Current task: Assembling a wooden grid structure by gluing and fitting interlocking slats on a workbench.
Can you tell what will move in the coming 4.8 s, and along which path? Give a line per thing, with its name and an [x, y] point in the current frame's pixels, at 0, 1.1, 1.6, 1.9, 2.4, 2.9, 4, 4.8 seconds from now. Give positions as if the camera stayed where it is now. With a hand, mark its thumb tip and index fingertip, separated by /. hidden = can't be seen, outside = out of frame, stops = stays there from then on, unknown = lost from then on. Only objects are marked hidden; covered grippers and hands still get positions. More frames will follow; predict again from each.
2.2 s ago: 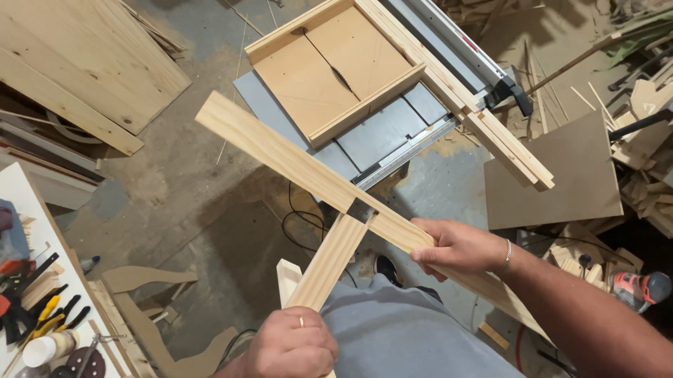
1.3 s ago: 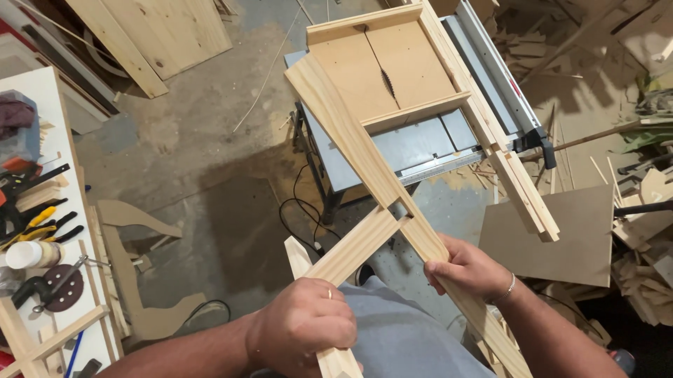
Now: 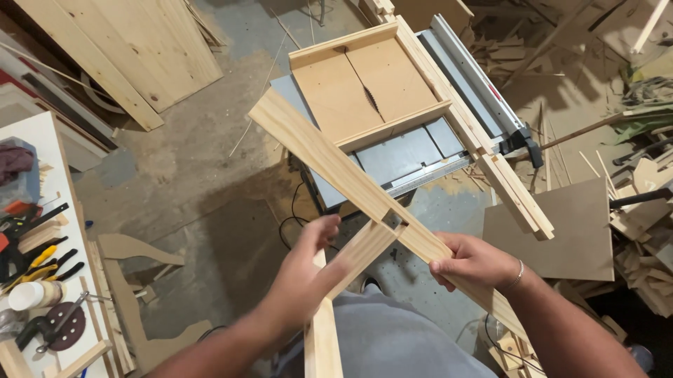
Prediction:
notched pine slat: [463, 275] [410, 257] [408, 255] [409, 263] [413, 266] [414, 269] [427, 254] [451, 209]
wooden cross assembly: [319, 294] [297, 264] [297, 240] [298, 243] [303, 243] [304, 241] [315, 234] [277, 239]
left hand: [347, 263]/[347, 233] [399, 259]/[370, 254] [397, 248]/[372, 242] [405, 253]/[378, 242] [405, 255]/[375, 244] [425, 257]/[372, 244] [415, 225]/[388, 219] [335, 182]/[324, 177]
right hand: [429, 266]/[440, 271] [400, 225]/[393, 219] [408, 211]/[382, 195] [414, 223]/[383, 213] [415, 223]/[384, 226] [416, 218]/[384, 228] [408, 185]/[385, 206] [422, 216]/[418, 167]

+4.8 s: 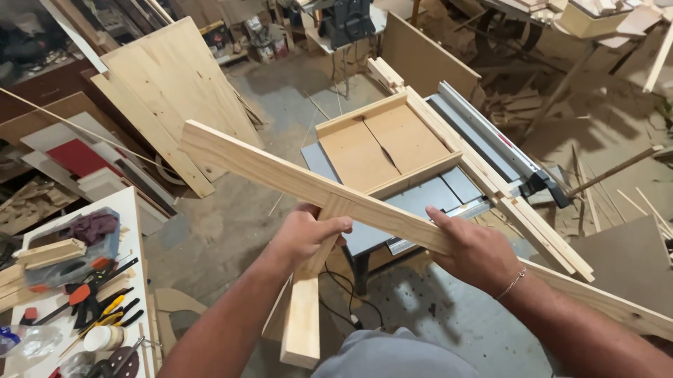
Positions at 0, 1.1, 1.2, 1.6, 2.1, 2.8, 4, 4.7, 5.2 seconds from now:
notched pine slat: [463, 246] [428, 261] [431, 268] [418, 296] [433, 287] [510, 292] [498, 345] outside outside
wooden cross assembly: [305, 275] [287, 290] [290, 293] [273, 288] [349, 312] [475, 359] outside outside [323, 346]
left hand: [352, 224]/[343, 221] [330, 241]/[331, 249] [330, 245]/[332, 246] [325, 238]/[325, 251] [390, 271]/[386, 265] [513, 314]/[488, 327] outside/[482, 371] [400, 367]/[397, 358] outside/[283, 335]
right hand: [438, 255]/[427, 208] [419, 272]/[409, 243] [415, 275]/[408, 252] [402, 305]/[404, 277] [426, 302]/[429, 283] [514, 364]/[511, 361] outside outside/[496, 359] outside

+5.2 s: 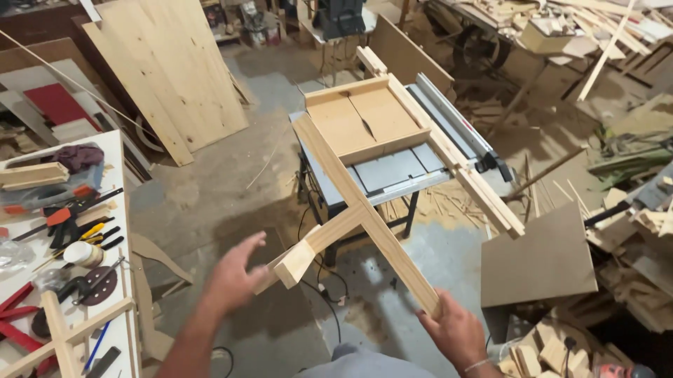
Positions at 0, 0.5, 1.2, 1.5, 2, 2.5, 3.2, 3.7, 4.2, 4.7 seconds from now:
notched pine slat: [423, 292] [441, 296] [449, 300] [449, 301] [466, 308] [506, 232] [511, 255] [507, 304] [514, 307] [512, 295]
wooden cross assembly: [294, 260] [316, 252] [311, 245] [313, 254] [318, 254] [300, 288] [325, 288] [356, 294] [365, 287] [380, 272]
left hand: [273, 263]/[264, 232] [308, 255]/[301, 259] [311, 241]/[306, 240] [316, 248]/[311, 246] [332, 252]/[318, 247] [317, 293]/[307, 290] [346, 295]/[319, 274] [383, 299]/[362, 265] [389, 294]/[370, 261] [403, 280]/[385, 249]
right hand: [420, 314]/[433, 295] [438, 321]/[451, 301] [445, 331]/[441, 305] [468, 345]/[447, 339] [489, 334]/[463, 351] [480, 266]/[488, 259] [500, 277]/[509, 252] [497, 334]/[493, 316] [502, 334]/[499, 311] [498, 322]/[501, 295]

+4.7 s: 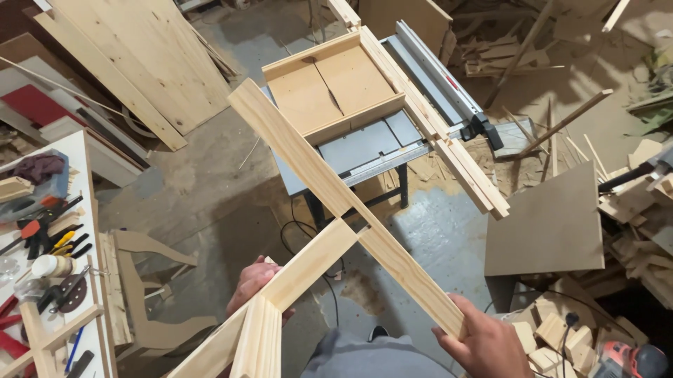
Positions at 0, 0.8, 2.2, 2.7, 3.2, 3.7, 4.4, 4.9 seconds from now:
notched pine slat: [442, 310] [363, 204] [356, 89] [349, 90] stops
wooden cross assembly: [263, 305] [219, 176] hidden hidden [251, 160] [229, 164] [217, 176] [212, 176]
notched pine slat: [403, 84] [403, 84] [403, 84] [402, 86] [416, 93] [371, 159] [357, 186] [361, 190]
left hand: [293, 310]/[272, 276] [247, 182]/[231, 152] unknown
right hand: [438, 332]/[448, 298] [361, 228]/[369, 216] [350, 101]/[365, 100] [408, 96]/[418, 104] [408, 101]/[417, 92] [350, 156]/[366, 118] [333, 189]/[348, 142] [337, 191]/[348, 144]

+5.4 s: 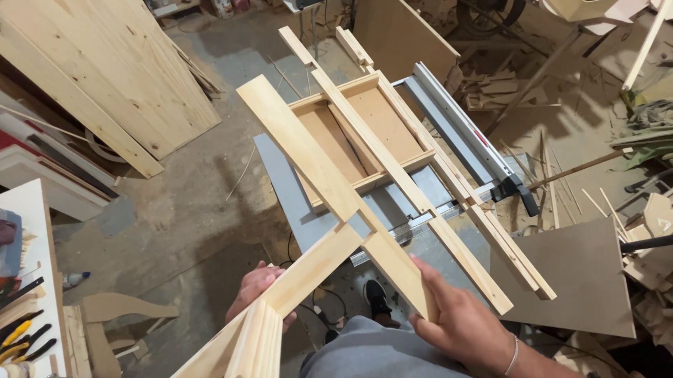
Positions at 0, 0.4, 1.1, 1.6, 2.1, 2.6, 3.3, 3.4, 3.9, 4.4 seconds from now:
wooden cross assembly: [263, 311] [286, 309] [302, 335] [284, 348] [273, 350] [269, 339] [279, 326] [279, 329] stops
notched pine slat: [440, 313] [447, 299] [447, 318] [424, 347] [419, 348] [409, 339] [419, 333] [416, 332] stops
left hand: [294, 316]/[273, 279] [310, 310]/[291, 275] [340, 305]/[334, 308] [347, 314]/[336, 310] [339, 314]/[327, 314] [338, 308]/[324, 300] [348, 298]/[339, 292] [350, 296]/[337, 297] [348, 294]/[342, 291] [346, 293]/[335, 298]
right hand: [412, 320]/[411, 256] [425, 305]/[419, 249] [414, 337]/[404, 273] [386, 314]/[379, 302] [374, 307]/[370, 300] [367, 300]/[362, 289] [375, 295]/[380, 286] [373, 296]/[374, 286] [369, 295]/[377, 291] [364, 294]/[364, 291]

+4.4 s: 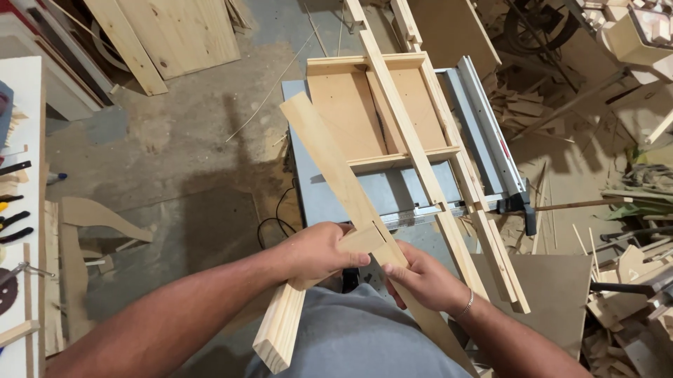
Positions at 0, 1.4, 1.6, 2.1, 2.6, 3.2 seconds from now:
wooden cross assembly: [294, 281] [299, 284] [306, 287] [318, 324] outside outside
notched pine slat: [425, 313] [426, 319] [427, 330] [417, 318] [425, 340] [437, 354]
left hand: [368, 260]/[354, 262] [373, 264]/[360, 260] [379, 269]/[352, 272] [401, 313]/[385, 296] [438, 376]/[415, 377] outside
right hand: [383, 265]/[378, 263] [376, 286]/[379, 256] [380, 295]/[381, 267] [391, 318]/[391, 292] [416, 353]/[423, 325] outside/[441, 359]

